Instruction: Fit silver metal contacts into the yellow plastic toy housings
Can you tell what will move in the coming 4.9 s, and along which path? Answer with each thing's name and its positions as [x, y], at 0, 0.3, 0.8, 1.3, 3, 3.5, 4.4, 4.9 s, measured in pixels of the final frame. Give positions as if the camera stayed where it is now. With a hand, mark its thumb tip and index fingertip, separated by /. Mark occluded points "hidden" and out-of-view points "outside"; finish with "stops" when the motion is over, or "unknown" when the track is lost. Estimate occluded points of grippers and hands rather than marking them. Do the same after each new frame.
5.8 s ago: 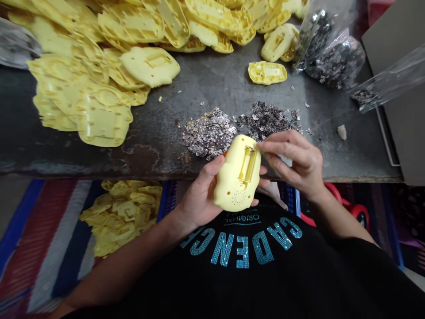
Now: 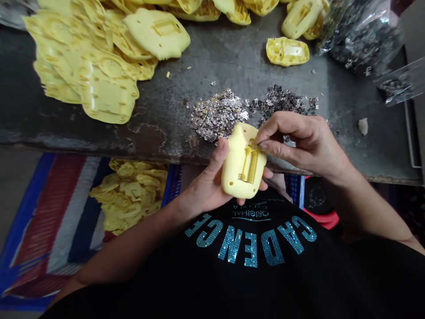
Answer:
yellow plastic toy housing: [243, 161] [245, 162] [246, 162] [243, 161] [277, 161] [226, 160] [234, 164] [230, 166]
small silver metal contact: [243, 177] [243, 176] [246, 175] [242, 173] hidden [223, 180] [231, 179] hidden
small silver metal contact: hidden hidden hidden hidden hidden [260, 127] [260, 140] [254, 147]
left hand: [231, 135]/[266, 149] [229, 130]/[266, 151] [237, 133]/[267, 152] [232, 130]/[267, 150] [261, 191]/[266, 163] [211, 139]/[247, 144] [221, 139]/[254, 144] [226, 145]/[236, 141]
right hand: [258, 145]/[260, 150] [260, 144]/[257, 144] [258, 142]/[258, 146] [264, 146]/[257, 142] [279, 163]/[295, 130] [268, 130]/[260, 128] [264, 147]/[265, 146] [259, 148]/[260, 148]

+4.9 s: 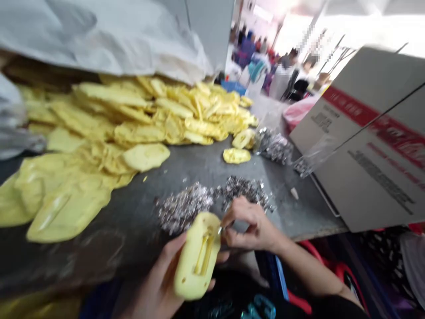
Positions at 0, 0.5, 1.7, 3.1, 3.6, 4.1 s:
yellow plastic toy housing: [198, 255] [194, 246] [216, 246] [215, 235] hidden hidden
left hand: [195, 232]/[205, 224] [192, 222]/[202, 212] [210, 220]/[228, 219] [217, 246]/[205, 228] unknown
right hand: [223, 231]/[225, 230] [215, 230]/[218, 224] [226, 240]/[226, 237] [222, 232]/[227, 201] [232, 159]/[233, 152] [231, 161]/[229, 152]

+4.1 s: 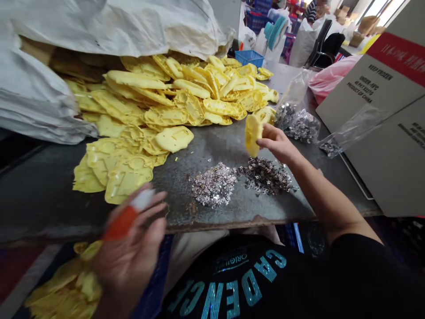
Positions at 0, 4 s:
yellow plastic toy housing: [253, 136] [243, 234]
left hand: [185, 209]/[169, 183] [238, 219]/[248, 209]
right hand: [251, 142]/[248, 133] [271, 225]/[265, 216]

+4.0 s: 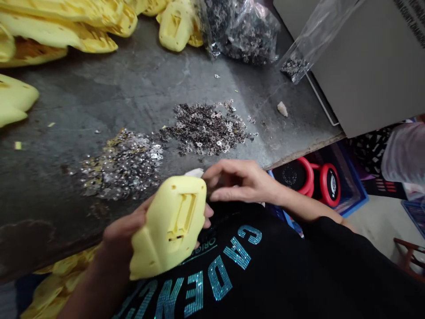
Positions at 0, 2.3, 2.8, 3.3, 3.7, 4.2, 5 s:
yellow plastic toy housing: [170, 226] hidden [148, 239] [166, 224] [172, 219] [178, 218] [179, 218]
small silver metal contact: hidden [162, 173] [166, 193] [179, 179] [183, 179] [186, 180] [188, 182]
right hand: [207, 202]/[204, 189] [164, 185]/[169, 171] [181, 191]/[164, 192] [189, 183]/[183, 179] [192, 182]/[189, 180] [196, 185]/[192, 181] [203, 192]/[185, 190]

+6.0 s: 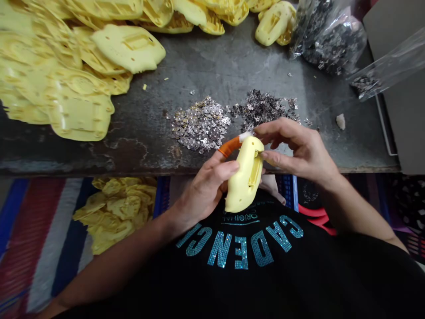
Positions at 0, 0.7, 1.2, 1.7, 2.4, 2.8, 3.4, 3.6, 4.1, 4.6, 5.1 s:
yellow plastic toy housing: [244, 174] [248, 185] [216, 205] [160, 147] [210, 151] [227, 166] [229, 168] [229, 167] [229, 166] [243, 161] [255, 157]
small silver metal contact: [257, 154] hidden hidden [204, 169] [217, 172] [225, 182] [228, 181] [227, 178] [228, 177] hidden hidden
small silver metal contact: hidden hidden hidden hidden hidden [247, 151] [238, 152] [238, 151] [239, 152] hidden hidden
left hand: [236, 159]/[248, 141] [243, 179]/[250, 180] unknown
right hand: [258, 158]/[254, 139] [259, 166]/[262, 153] [224, 191]/[224, 172] [262, 142]/[262, 140] [258, 143]/[261, 146] [250, 155]/[246, 154] [244, 158]/[243, 158] [243, 160]/[242, 160] [249, 162]/[239, 159] [245, 158]/[241, 133] [256, 158]/[262, 131]

